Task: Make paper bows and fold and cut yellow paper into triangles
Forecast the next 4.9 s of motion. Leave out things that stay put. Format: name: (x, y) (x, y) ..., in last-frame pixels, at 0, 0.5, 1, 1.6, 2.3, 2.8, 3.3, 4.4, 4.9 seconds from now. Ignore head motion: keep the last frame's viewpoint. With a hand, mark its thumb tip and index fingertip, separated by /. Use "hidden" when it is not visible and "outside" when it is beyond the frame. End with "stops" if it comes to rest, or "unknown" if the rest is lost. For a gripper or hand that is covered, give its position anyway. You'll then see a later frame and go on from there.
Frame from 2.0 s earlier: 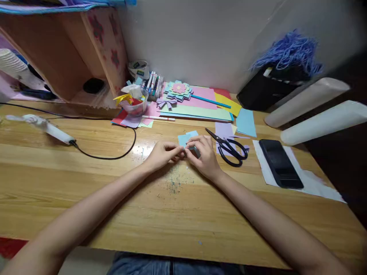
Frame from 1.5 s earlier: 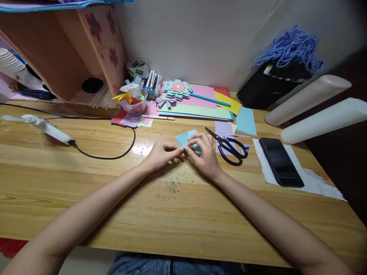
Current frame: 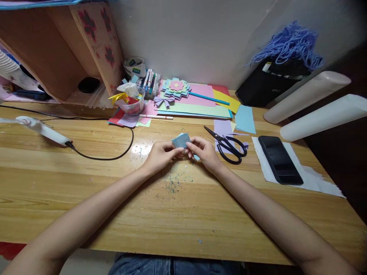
left hand: (184, 149)/(183, 154) (183, 147)/(182, 154) (182, 147)/(178, 154) (183, 148)/(177, 155) (182, 150)/(178, 157) (183, 151)/(178, 158) (181, 146)/(181, 141) (165, 137)/(167, 142) (166, 135)/(165, 141)
right hand: (186, 143)/(187, 148) (183, 148)/(185, 149) (185, 145)/(185, 153) (184, 147)/(183, 152) (194, 138)/(188, 139) (194, 139)/(189, 142) (187, 146)/(190, 147) (196, 138)/(197, 142) (192, 139)/(194, 141)

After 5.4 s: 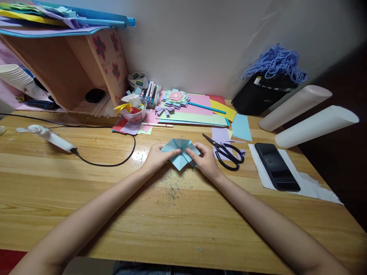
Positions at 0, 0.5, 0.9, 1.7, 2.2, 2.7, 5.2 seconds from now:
folded light blue paper: (181, 152) (180, 150) (181, 153) (181, 155) (191, 141) (191, 146) (196, 133)
left hand: (181, 151)/(176, 154) (181, 151)/(176, 154) (184, 154)/(179, 154) (181, 154)/(178, 145) (180, 148)/(179, 143) (197, 146)/(192, 143) (200, 144)/(194, 144)
right hand: (187, 150)/(190, 155) (186, 150)/(188, 154) (187, 151)/(189, 155) (189, 150)/(187, 156) (195, 142)/(192, 141) (207, 148)/(204, 149) unknown

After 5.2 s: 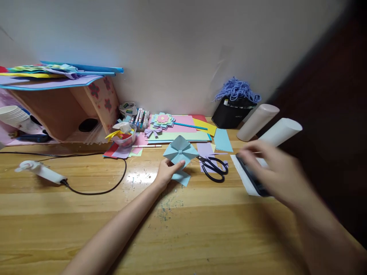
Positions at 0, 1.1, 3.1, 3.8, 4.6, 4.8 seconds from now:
folded light blue paper: (181, 152) (184, 175) hidden (175, 159) stops
black scissors: (210, 165) (220, 165) (210, 177) (204, 185) stops

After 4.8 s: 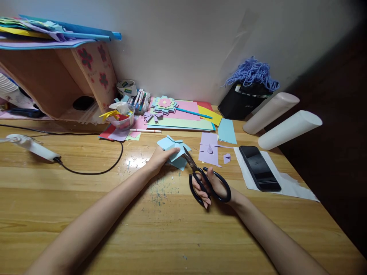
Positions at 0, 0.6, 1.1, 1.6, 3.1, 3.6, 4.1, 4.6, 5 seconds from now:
folded light blue paper: (174, 147) (174, 147) (175, 144) (175, 147) (174, 147) (175, 148) (177, 146) (178, 147) (191, 182)
black scissors: (200, 175) (199, 174) (198, 174) (197, 176) (196, 176) (196, 175) (197, 176) (214, 161) (217, 159)
left hand: (180, 149)/(180, 146) (180, 148)/(179, 146) (180, 147)/(180, 144) (181, 149)/(181, 149) (182, 150)/(184, 149) (181, 150)/(185, 147) (180, 147)/(183, 147) (178, 146)/(179, 146) (194, 185)/(189, 186)
right hand: (210, 168)/(198, 190) (209, 167)/(197, 188) (206, 170)/(197, 187) (207, 170)/(195, 187) (208, 173)/(194, 188) (205, 175)/(194, 188) (203, 175)/(195, 188) (222, 159)/(207, 172) (201, 172)/(210, 171)

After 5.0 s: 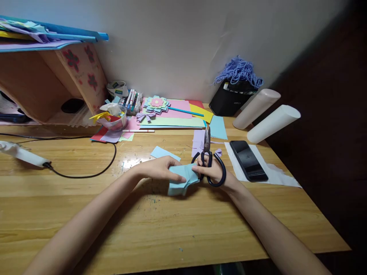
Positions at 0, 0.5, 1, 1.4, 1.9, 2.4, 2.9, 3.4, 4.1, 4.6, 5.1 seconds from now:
folded light blue paper: (183, 178) (183, 172) (193, 151) (180, 152) (163, 140) (163, 140) (167, 146) stops
black scissors: (207, 155) (206, 156) (217, 155) (214, 151) (196, 176) (198, 177) (196, 176) (197, 176) (196, 175) stops
left hand: (186, 181)/(182, 182) (186, 166)/(184, 160) (194, 160)/(190, 167) (188, 153)/(182, 163) (167, 142)/(164, 154) (168, 142)/(165, 156) (176, 150)/(171, 163) (175, 148)/(171, 162) stops
right hand: (193, 167)/(201, 166) (190, 169)/(199, 165) (199, 156)/(209, 157) (211, 149)/(204, 158) (194, 191)/(194, 188) (185, 190)/(203, 186) (190, 188)/(196, 189) (205, 178)/(196, 190) (199, 181)/(196, 188) (192, 182)/(196, 187) (198, 182)/(193, 189)

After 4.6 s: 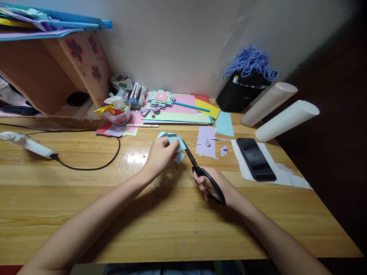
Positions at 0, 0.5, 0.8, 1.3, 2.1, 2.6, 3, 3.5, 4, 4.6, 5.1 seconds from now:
folded light blue paper: (173, 142) (173, 142) (173, 143) (174, 143) (174, 142) (175, 143) (168, 132) (195, 163) (191, 153) (199, 140) (174, 131)
black scissors: (200, 171) (198, 171) (198, 172) (198, 171) (198, 170) (198, 170) (214, 158) (220, 149) (224, 148) (224, 152) (206, 157)
left hand: (179, 143)/(175, 155) (179, 143)/(174, 155) (180, 145)/(174, 156) (179, 145)/(173, 155) (178, 144)/(173, 156) (178, 143)/(173, 155) (172, 135)/(169, 141) (194, 172)/(191, 168) (171, 134)/(174, 137) (202, 160)/(198, 158) (181, 138)/(178, 138)
right hand: (196, 179)/(199, 184) (203, 179)/(197, 185) (202, 178)/(197, 185) (207, 178)/(197, 185) (200, 176)/(197, 183) (198, 176)/(196, 182) (222, 161)/(203, 170) (212, 149)/(210, 156) (205, 155)/(214, 153) (199, 155)/(208, 157) (209, 149)/(193, 165)

